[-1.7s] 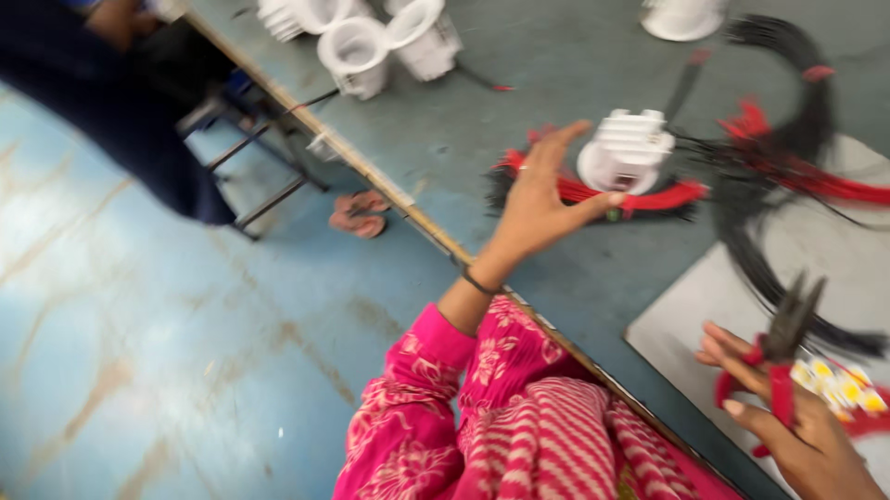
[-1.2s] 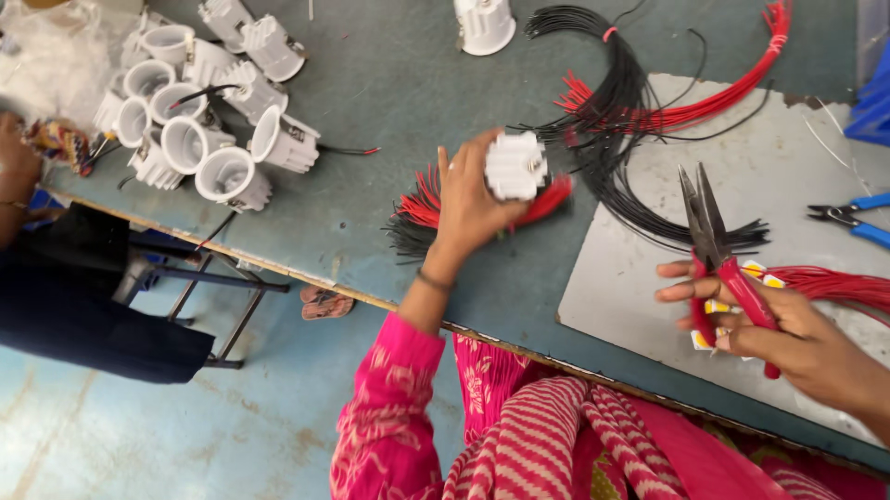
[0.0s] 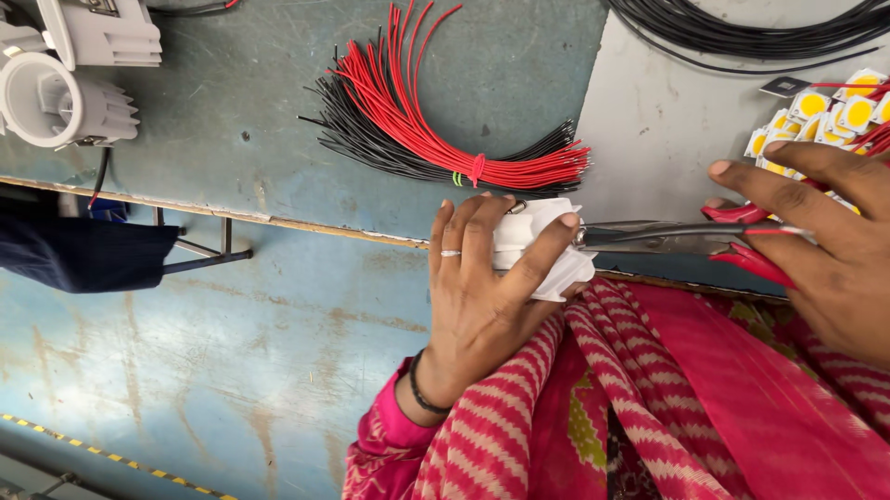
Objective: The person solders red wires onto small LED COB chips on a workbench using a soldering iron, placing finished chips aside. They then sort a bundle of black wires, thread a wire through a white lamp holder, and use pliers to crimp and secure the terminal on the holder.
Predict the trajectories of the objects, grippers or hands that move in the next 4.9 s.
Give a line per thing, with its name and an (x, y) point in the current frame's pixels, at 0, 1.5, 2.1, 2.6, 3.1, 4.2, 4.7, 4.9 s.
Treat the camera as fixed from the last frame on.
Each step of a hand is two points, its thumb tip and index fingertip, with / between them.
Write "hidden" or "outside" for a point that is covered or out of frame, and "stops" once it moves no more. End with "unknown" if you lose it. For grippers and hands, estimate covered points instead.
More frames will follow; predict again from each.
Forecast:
white lamp holder with black lead: (535, 247) (512, 189) (529, 165) (534, 115) (544, 135) (550, 126) stops
red-handled needle-nose pliers: (723, 239) (717, 180) (740, 151) (788, 82) (766, 128) (747, 92) stops
left hand: (581, 284)/(565, 214) (510, 206)/(568, 160) (576, 207)/(525, 176) (558, 167)/(524, 117) (592, 181)/(552, 148) (605, 174)/(536, 115) (606, 177)/(511, 78) (604, 175)/(509, 78)
right hand: (789, 261)/(730, 217) (802, 204)/(743, 168) (823, 190)/(770, 151) (851, 130)/(790, 90) (849, 165)/(801, 120) outside/(782, 55) (867, 105)/(809, 34) (878, 100)/(811, 29)

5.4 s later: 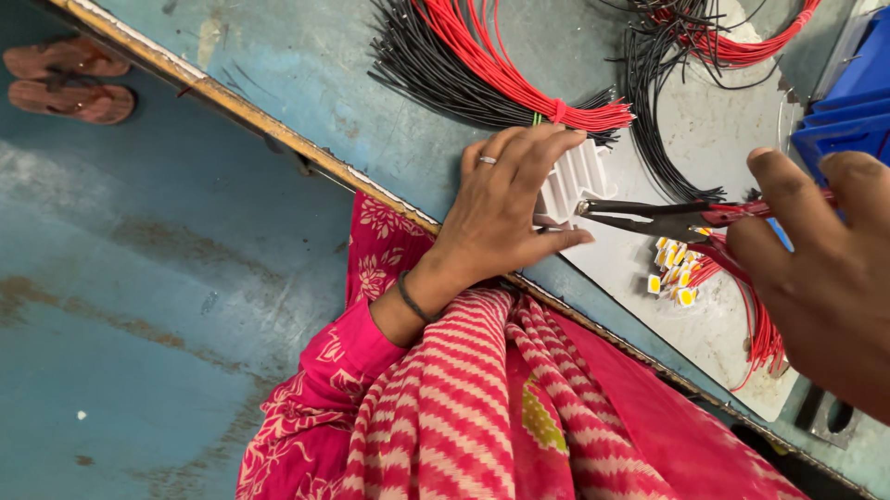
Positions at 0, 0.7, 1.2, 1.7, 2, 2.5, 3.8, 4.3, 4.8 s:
white lamp holder with black lead: (569, 182) (548, 185) (548, 185) (550, 202) (553, 201) (561, 199) stops
red-handled needle-nose pliers: (701, 225) (664, 300) (697, 264) (724, 243) (688, 238) (700, 217) (716, 201) (730, 206) (708, 211)
left hand: (586, 243)/(571, 138) (628, 303)/(638, 272) (584, 277)/(567, 187) (580, 241)/(566, 179) (584, 238)/(571, 177) (590, 238)/(576, 180) (593, 240)/(586, 180) (591, 239)/(582, 180) (586, 235)/(578, 181)
right hand: (780, 262)/(756, 220) (794, 408)/(771, 316) (748, 300)/(871, 217) (800, 286)/(766, 266) (749, 273)/(739, 224) (762, 240)/(806, 197) (859, 228)/(822, 167) (870, 235)/(820, 185) (817, 248)/(796, 147)

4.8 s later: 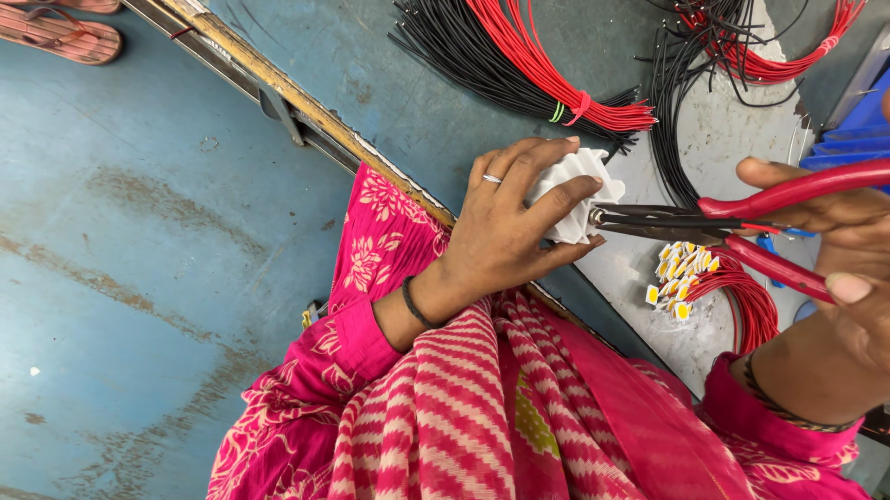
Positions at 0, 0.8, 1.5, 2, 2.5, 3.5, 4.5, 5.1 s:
left hand: (592, 239)/(593, 183) (597, 244)/(598, 186) (599, 228)/(595, 182) (598, 229)/(584, 182) (596, 226)/(580, 181) (570, 243)/(595, 175) (590, 235)/(592, 176) (587, 233)/(586, 176)
right hand: (819, 276)/(813, 174) (848, 282)/(845, 183) (850, 295)/(861, 200) (816, 288)/(862, 168) (833, 264)/(858, 145) (834, 245)/(820, 137) (865, 246)/(827, 178) (837, 258)/(853, 160)

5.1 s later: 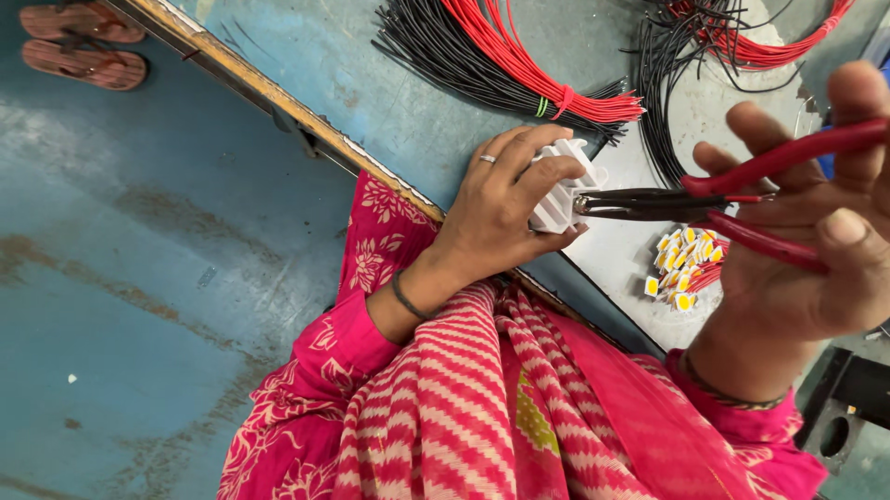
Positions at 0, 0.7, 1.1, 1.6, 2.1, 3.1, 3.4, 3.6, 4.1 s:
white lamp holder with black lead: (562, 186) (562, 186) (557, 184) (542, 187) (542, 187) (510, 191) stops
red-handled needle-nose pliers: (704, 206) (699, 203) (695, 210) (635, 326) (606, 319) (622, 263) (602, 240) (597, 228) (590, 214)
left hand: (580, 224)/(573, 166) (579, 225)/(573, 167) (570, 233)/(569, 164) (608, 336)/(624, 286) (592, 347)/(585, 280) (508, 243)/(515, 165) (502, 244)/(510, 168) stops
right hand: (833, 236)/(846, 135) (823, 228)/(828, 132) (813, 255)/(858, 175) (774, 386)/(791, 304) (589, 328)/(607, 269) (644, 271)/(628, 223) (615, 253)/(613, 200) (610, 256)/(604, 192) (620, 228)/(591, 184)

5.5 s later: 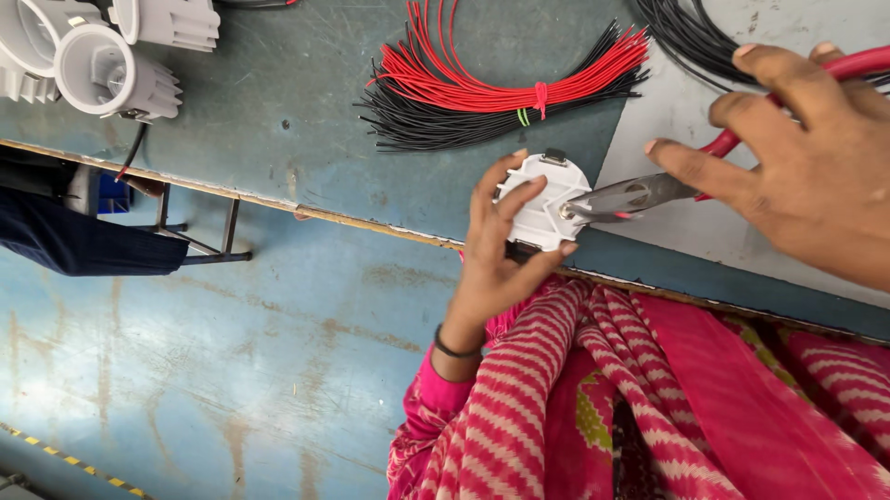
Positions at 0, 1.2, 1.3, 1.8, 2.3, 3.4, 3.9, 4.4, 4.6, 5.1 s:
white lamp holder with black lead: (545, 203) (546, 196) (544, 198) (549, 190) (549, 183) (551, 182) (551, 193) stops
red-handled needle-nose pliers: (679, 182) (693, 196) (694, 196) (754, 191) (680, 159) (749, 134) (759, 158) (739, 159) (729, 161) (696, 154)
left hand: (570, 246)/(538, 180) (585, 229)/(555, 179) (589, 223)/(552, 184) (560, 239)/(551, 176) (550, 234)/(555, 170) (585, 236)/(573, 160) (605, 234)/(560, 174) stops
right hand: (723, 174)/(662, 142) (747, 202)/(684, 165) (742, 209)/(681, 167) (794, 180)/(713, 141) (726, 161)/(676, 112) (811, 102)/(718, 95) (819, 136)/(714, 120) (801, 179)/(695, 135) (784, 176)/(685, 129) (760, 171)/(663, 123)

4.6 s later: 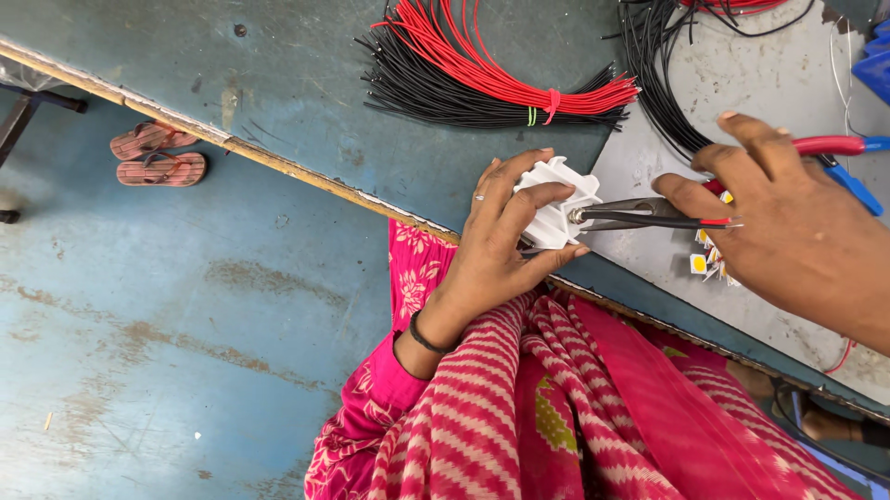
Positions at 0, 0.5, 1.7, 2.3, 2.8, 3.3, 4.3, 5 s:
white lamp holder with black lead: (556, 204) (557, 204) (554, 207) (549, 211) (557, 210) (581, 191) stops
red-handled needle-nose pliers: (686, 208) (679, 195) (688, 204) (679, 206) (721, 190) (711, 187) (695, 203) (696, 192)
left hand: (581, 251)/(566, 189) (583, 254)/(569, 189) (595, 244)/(566, 191) (599, 232)/(563, 195) (589, 251)/(566, 188) (592, 230)/(602, 138) (604, 223)/(575, 169) (602, 220)/(574, 166)
right hand: (717, 228)/(662, 175) (724, 218)/(661, 164) (714, 197)/(697, 180) (715, 197)/(698, 179) (756, 200)/(704, 166) (757, 211)/(711, 172) (703, 226)/(689, 179) (722, 202)/(701, 172)

